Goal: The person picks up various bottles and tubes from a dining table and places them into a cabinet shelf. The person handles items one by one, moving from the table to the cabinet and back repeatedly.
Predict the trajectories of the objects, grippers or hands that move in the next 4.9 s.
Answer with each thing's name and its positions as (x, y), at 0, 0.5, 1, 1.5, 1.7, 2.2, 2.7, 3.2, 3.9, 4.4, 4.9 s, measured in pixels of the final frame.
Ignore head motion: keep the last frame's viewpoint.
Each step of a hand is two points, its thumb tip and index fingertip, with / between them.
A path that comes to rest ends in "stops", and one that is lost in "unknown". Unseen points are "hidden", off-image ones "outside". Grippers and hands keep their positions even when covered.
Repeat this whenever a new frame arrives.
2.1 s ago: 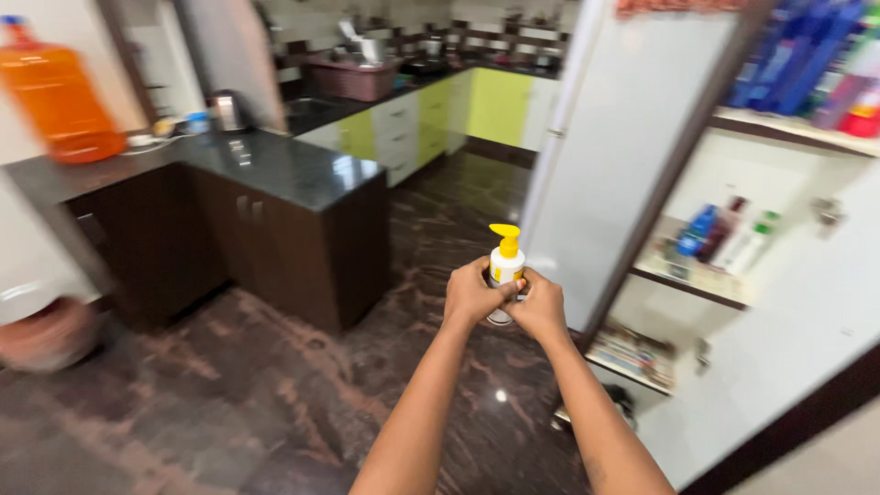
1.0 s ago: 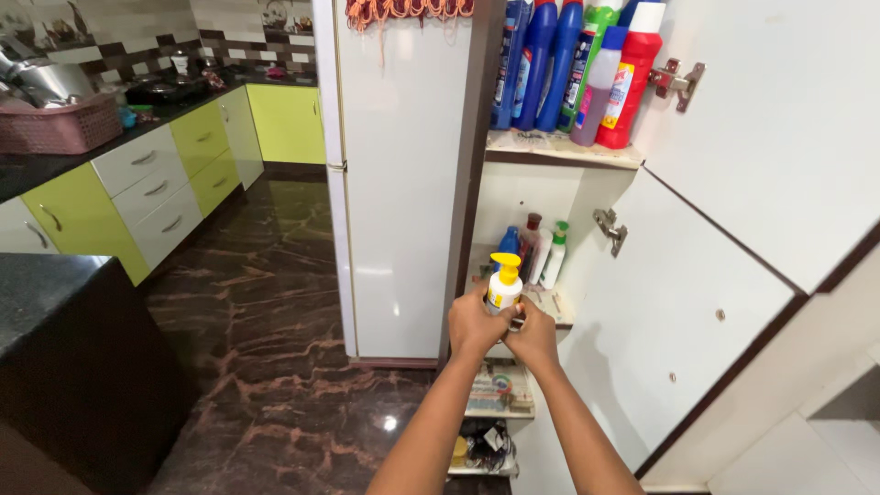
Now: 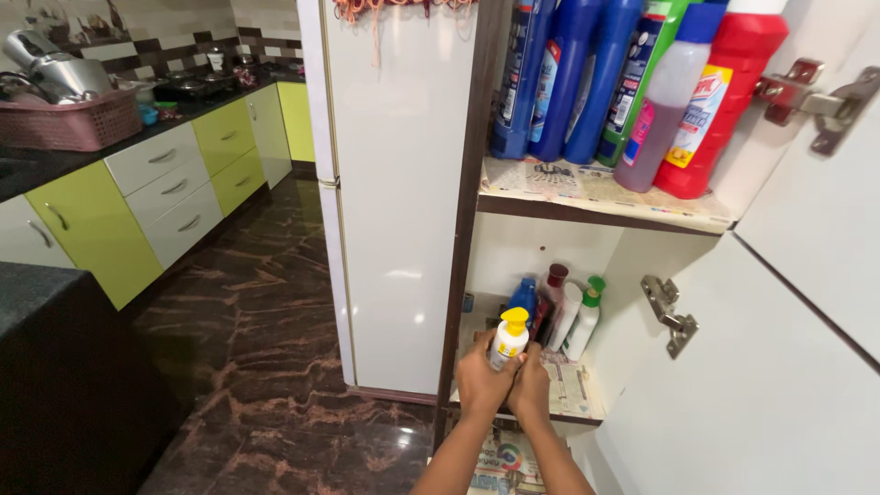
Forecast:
white lotion bottle with yellow pump: (507, 341) (495, 309) (494, 294) (494, 294) (494, 294) (494, 294) (494, 294) (494, 294) hidden hidden hidden
left hand: (523, 358)/(497, 332) (480, 322)/(474, 309) (470, 315)/(457, 302) (472, 317)/(458, 304) (475, 317)/(458, 302) (488, 330)/(464, 303) (520, 369)/(502, 316) (354, 448)/(311, 371) unknown
right hand: (512, 354)/(522, 348) (488, 342)/(507, 310) (484, 333)/(512, 324) (485, 332)/(508, 330) (486, 332)/(506, 334) (497, 340)/(504, 319) (524, 357)/(545, 317) (392, 415)/(411, 349) unknown

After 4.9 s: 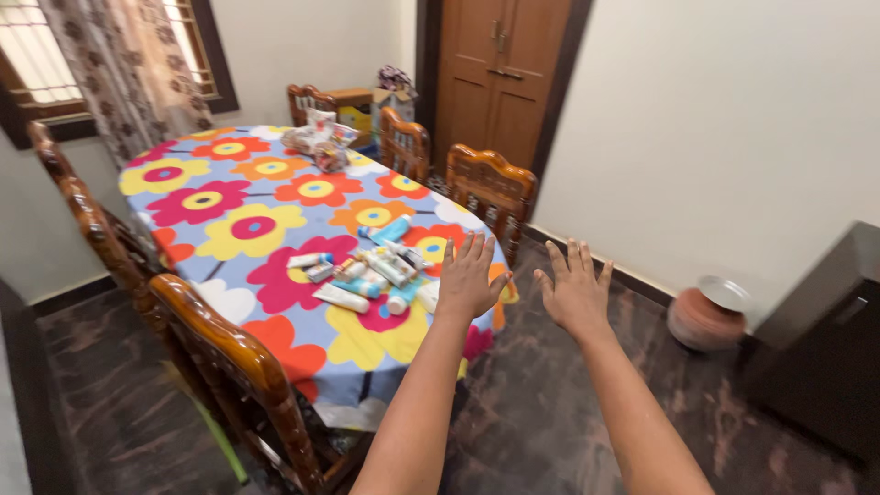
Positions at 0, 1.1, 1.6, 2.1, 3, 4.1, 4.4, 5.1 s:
white and yellow pump bottle: hidden (396, 252) (396, 252) (396, 252) (389, 251) (420, 197) (457, 192) (650, 296)
left hand: (509, 276)/(488, 235) (372, 228)/(355, 216) (379, 249)/(371, 243) (379, 251)/(375, 248) (380, 254)/(373, 250) (427, 204)/(413, 191) (462, 203)/(449, 186) (642, 313)/(643, 283)
right hand: (537, 274)/(553, 243) (409, 220)/(413, 208) (406, 248)/(407, 242) (410, 246)/(406, 239) (400, 260)/(396, 247) (417, 219)/(424, 205) (451, 214)/(460, 201) (628, 313)/(655, 310)

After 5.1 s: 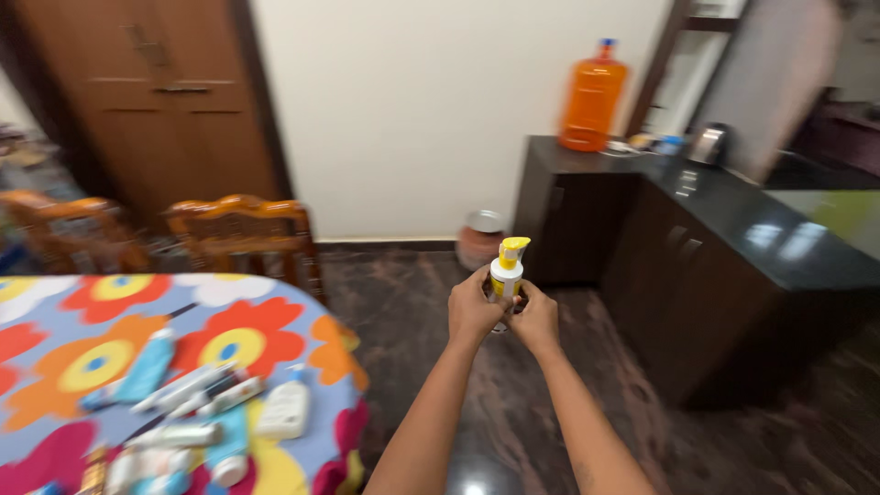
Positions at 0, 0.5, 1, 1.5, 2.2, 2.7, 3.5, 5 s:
white and yellow pump bottle: (506, 276) outside outside outside outside outside outside outside
left hand: (518, 300)/(498, 269) outside outside outside outside outside outside outside
right hand: (497, 302)/(512, 284) (874, 435)/outside outside outside outside outside outside outside

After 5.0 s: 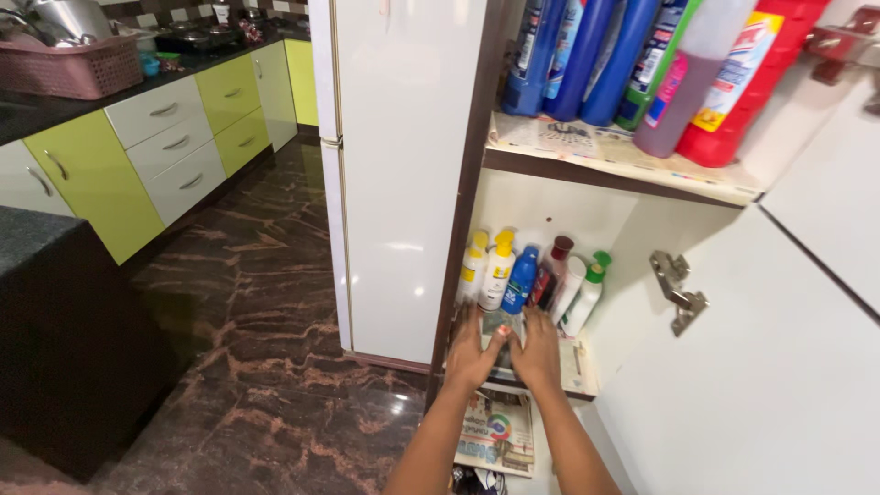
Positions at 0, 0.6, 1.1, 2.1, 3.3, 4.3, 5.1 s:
left hand: (503, 332)/(469, 303) (509, 352)/(492, 288) (297, 435)/(239, 352) unknown
right hand: (510, 331)/(526, 305) (533, 330)/(557, 292) (352, 387)/(374, 324) unknown

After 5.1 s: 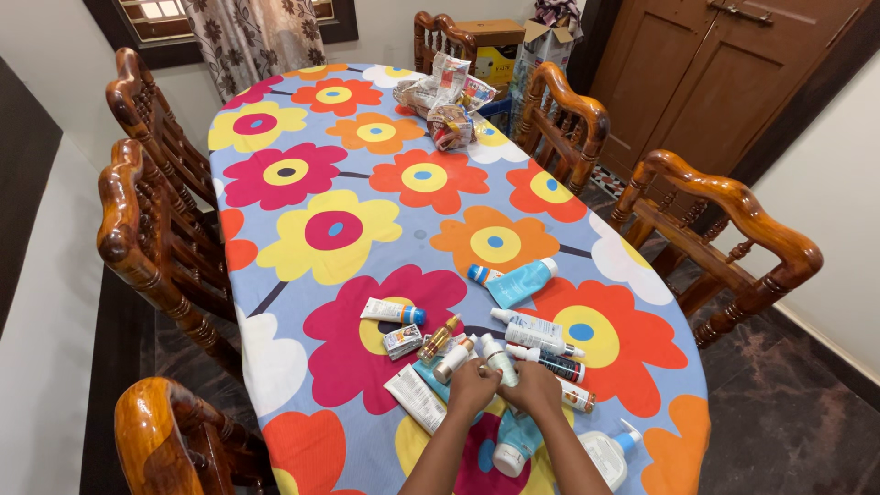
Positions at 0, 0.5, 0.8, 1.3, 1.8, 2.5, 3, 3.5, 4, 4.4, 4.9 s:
slim pale green bottle with white cap: (499, 363) (539, 349) (630, 386) outside hidden hidden hidden hidden hidden hidden hidden
left hand: (500, 372)/(483, 360) (552, 378)/(534, 347) (637, 415)/(621, 376) outside unknown
right hand: (496, 386)/(512, 384) (538, 377)/(548, 353) (617, 408)/(635, 390) outside unknown

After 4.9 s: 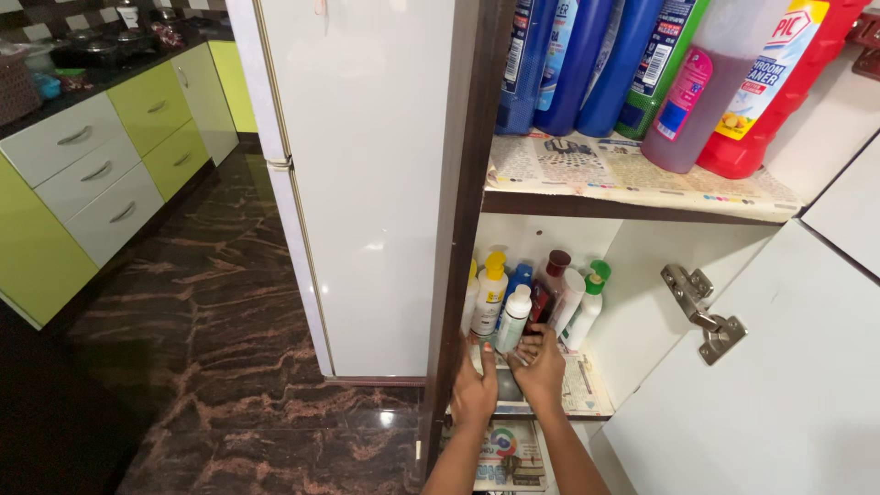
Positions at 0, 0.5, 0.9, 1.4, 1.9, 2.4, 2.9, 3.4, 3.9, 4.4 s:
left hand: (488, 348)/(458, 331) (491, 352)/(455, 328) (494, 371)/(468, 329) (548, 446)/(533, 371) outside unknown
right hand: (506, 353)/(531, 328) (505, 355)/(529, 334) (520, 379)/(543, 340) (560, 408)/(600, 352) outside/(366, 477) unknown

